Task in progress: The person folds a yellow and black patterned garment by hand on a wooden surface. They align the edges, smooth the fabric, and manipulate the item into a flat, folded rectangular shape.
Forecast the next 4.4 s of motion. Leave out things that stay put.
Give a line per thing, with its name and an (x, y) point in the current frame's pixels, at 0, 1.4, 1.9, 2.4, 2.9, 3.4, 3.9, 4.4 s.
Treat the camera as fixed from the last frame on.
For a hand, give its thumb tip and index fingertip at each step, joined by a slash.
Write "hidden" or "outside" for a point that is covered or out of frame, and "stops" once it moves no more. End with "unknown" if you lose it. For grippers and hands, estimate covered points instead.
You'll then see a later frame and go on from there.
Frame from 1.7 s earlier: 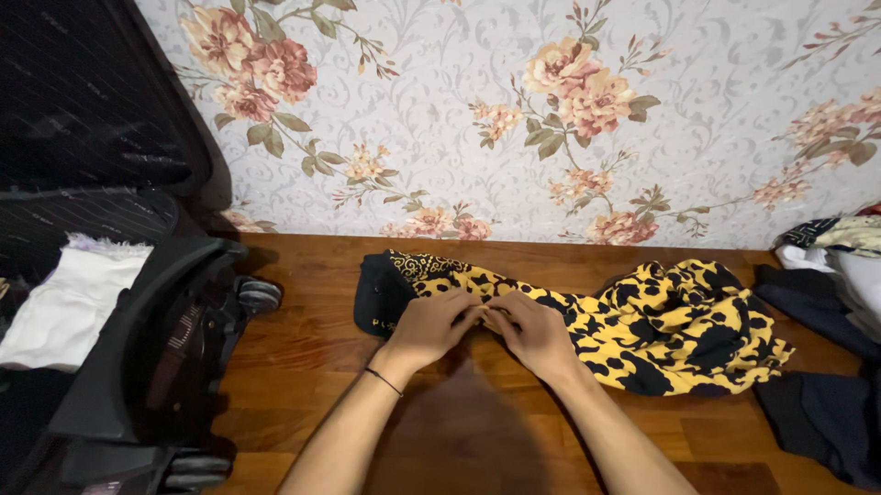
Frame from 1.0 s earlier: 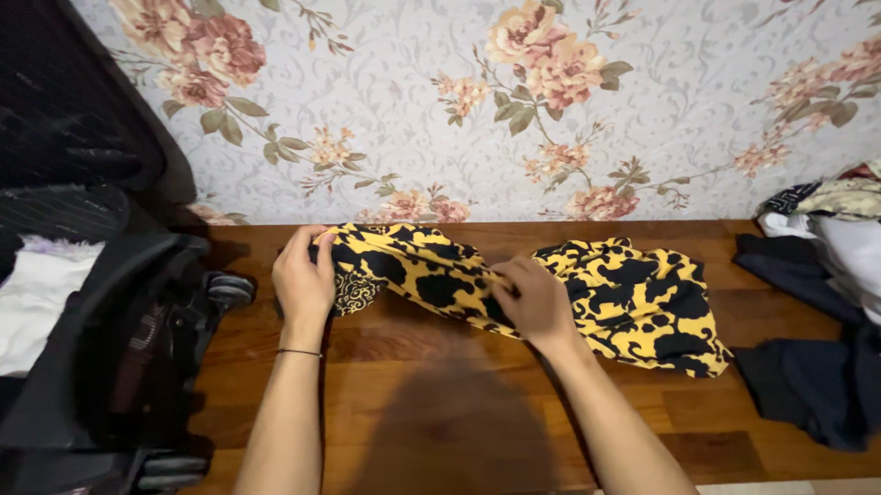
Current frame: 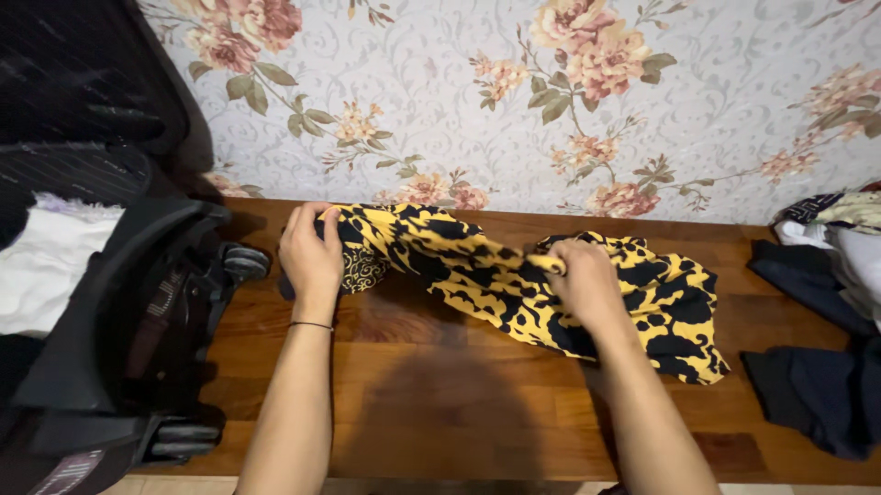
yellow and black patterned garment: (516, 286) (506, 280) (507, 275) (513, 277) (502, 263) (489, 261) (492, 262) (495, 271)
left hand: (333, 207)/(326, 209) (304, 208)/(300, 208) (511, 325)/(500, 296) (505, 302)/(500, 293) (511, 295)/(508, 288) (479, 259)/(474, 256) (479, 260)/(474, 257) (495, 269)/(489, 247)
right hand: (544, 274)/(549, 260) (626, 264)/(634, 258) (560, 280)/(577, 273) (592, 269)/(594, 265) (520, 280)/(528, 261) (573, 259)/(582, 249) (582, 257)/(591, 236) (564, 258)/(576, 255)

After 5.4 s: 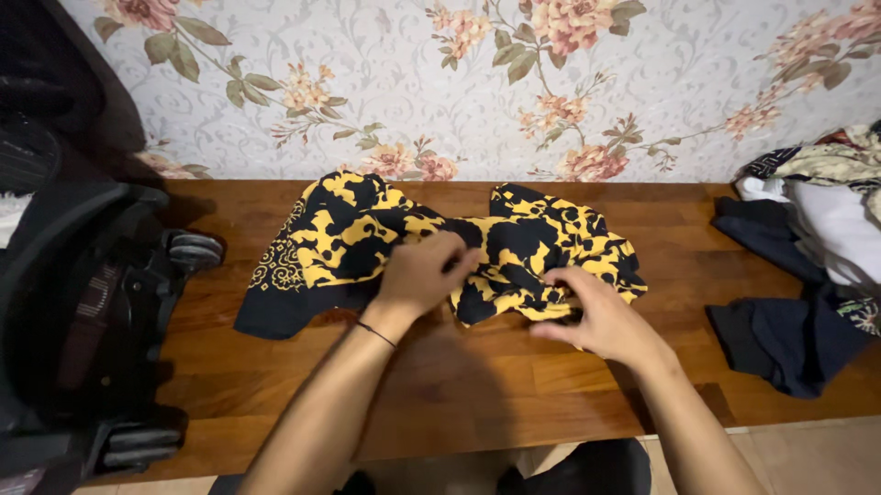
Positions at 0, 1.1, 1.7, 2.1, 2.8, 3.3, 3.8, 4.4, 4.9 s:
yellow and black patterned garment: (482, 254) (527, 288) (566, 287) (557, 276) (557, 283) (560, 282) (563, 288) (590, 284) (570, 280)
left hand: (478, 252)/(459, 252) (68, 119)/(124, 152) (326, 200)/(337, 214) (417, 241)/(410, 250) (443, 266)/(444, 246) (454, 283)/(445, 261) (452, 276)/(451, 268) (414, 242)/(408, 236) (388, 222)/(385, 220)
right hand: (546, 322)/(555, 280) (792, 297)/(804, 265) (402, 334)/(411, 291) (412, 292)/(425, 272) (468, 266)/(468, 251) (465, 268)/(464, 254) (451, 285)/(447, 270) (503, 249)/(495, 244) (463, 296)/(463, 287)

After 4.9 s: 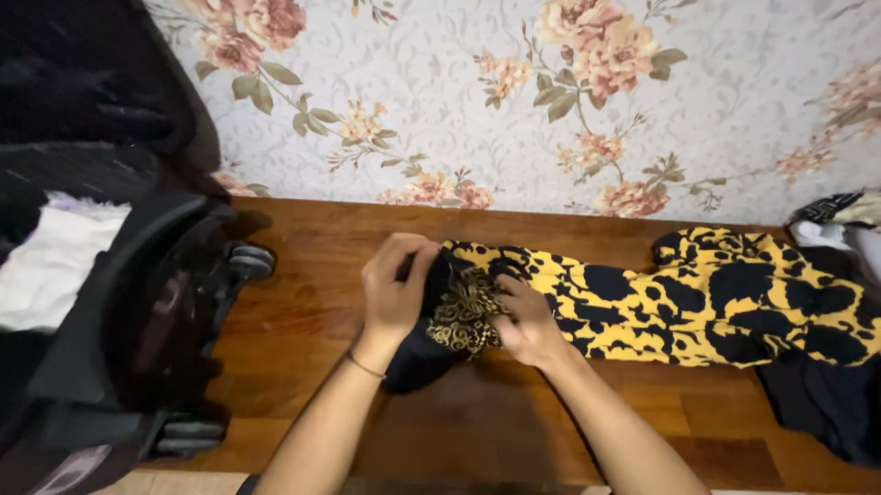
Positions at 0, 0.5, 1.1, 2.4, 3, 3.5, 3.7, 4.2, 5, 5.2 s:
yellow and black patterned garment: (606, 309) (621, 316) stops
left hand: (429, 248)/(426, 246) (503, 321)/(495, 297) (503, 312)/(499, 298) (494, 328)/(511, 289) (495, 320)/(503, 291) (485, 299)/(480, 293) (490, 303)/(481, 298) (477, 289)/(472, 280) (468, 275)/(463, 266) (470, 279)/(468, 270)
right hand: (497, 320)/(497, 311) (533, 304)/(523, 289) (529, 302)/(523, 286) (555, 287)/(546, 255) (558, 285)/(548, 252) (554, 283)/(531, 268) (502, 311)/(499, 291) (514, 294)/(515, 274) (519, 302)/(515, 303) (514, 306)/(504, 297)

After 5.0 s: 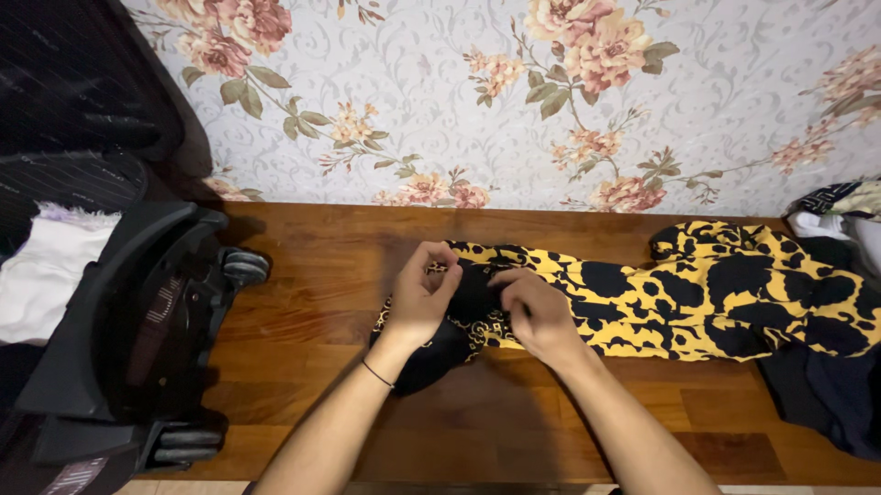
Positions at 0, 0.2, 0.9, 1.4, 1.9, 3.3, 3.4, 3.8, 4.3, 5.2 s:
yellow and black patterned garment: (617, 305) (618, 306) (613, 306) (613, 306) (615, 309) (625, 311) (618, 308) (579, 287) (566, 280) (563, 283)
left hand: (458, 270)/(453, 260) (460, 274)/(457, 264) (472, 281)/(462, 266) (493, 294)/(488, 277) (475, 290)/(470, 282) (220, 178)/(211, 176) (225, 176)/(216, 172) (233, 181)/(226, 177) (284, 213)/(282, 212) (278, 222)/(278, 220)
right hand: (511, 295)/(507, 296) (505, 300)/(495, 291) (489, 296)/(495, 286) (499, 292)/(501, 282) (499, 303)/(500, 293) (514, 313)/(528, 308) (519, 314)/(532, 310) (593, 256)/(593, 246) (593, 250)/(596, 240) (517, 308)/(518, 296)

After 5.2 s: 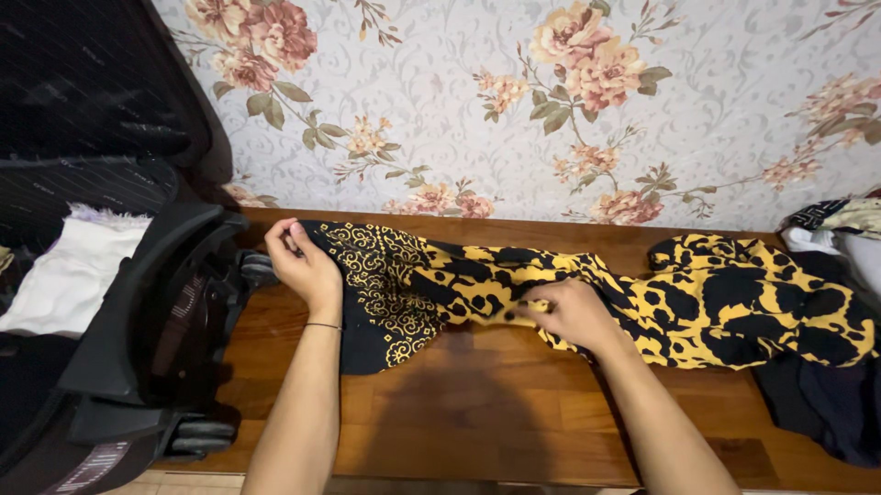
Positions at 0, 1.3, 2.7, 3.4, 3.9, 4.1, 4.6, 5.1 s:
yellow and black patterned garment: (564, 289) (582, 282) (603, 304) (602, 300) (600, 303) (598, 302) (599, 295) (568, 275)
left hand: (294, 225)/(294, 224) (343, 223)/(348, 214) (492, 284)/(490, 266) (490, 287)/(490, 275) (487, 296)/(489, 287) (487, 302)/(490, 293) (463, 266)/(462, 256) (370, 214)/(369, 206)
right hand: (520, 312)/(520, 301) (617, 237)/(617, 232) (502, 273)/(502, 263) (499, 290)/(494, 278) (497, 296)/(499, 288) (499, 294)/(505, 285) (509, 285)/(515, 274) (517, 280)/(520, 271)

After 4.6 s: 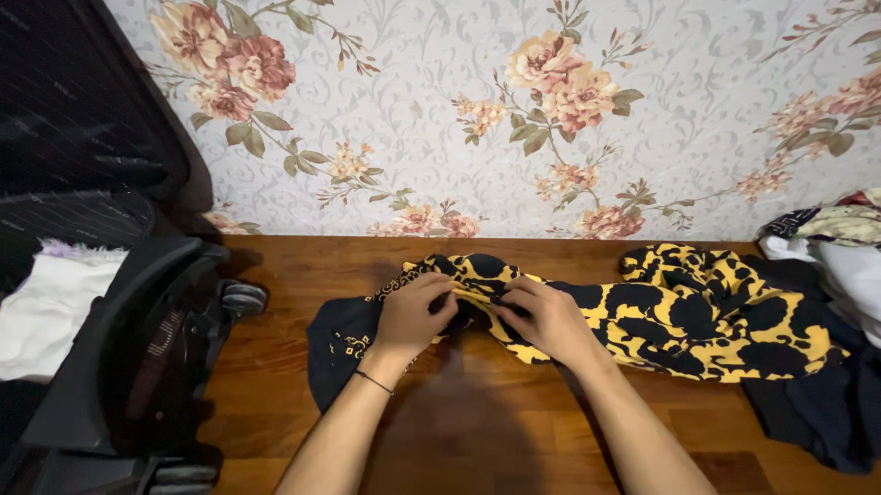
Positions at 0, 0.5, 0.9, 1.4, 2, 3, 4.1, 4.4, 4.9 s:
yellow and black patterned garment: (589, 319) (557, 299) (524, 289) (507, 304) (526, 310) (512, 309) (503, 281) (491, 287) (476, 285)
left hand: (453, 295)/(451, 285) (356, 247)/(355, 239) (347, 246)/(344, 239) (328, 244)/(326, 239) (468, 308)/(463, 289) (455, 306)/(448, 299) (392, 257)/(383, 255) (357, 248)/(354, 244) (347, 251)/(343, 245)
right hand: (500, 312)/(505, 301) (507, 305)/(510, 297) (526, 294)/(527, 284) (490, 319)/(496, 310) (498, 322)/(492, 309) (509, 317)/(507, 303) (551, 291)/(545, 271) (552, 302)/(552, 297) (572, 280)/(567, 267)

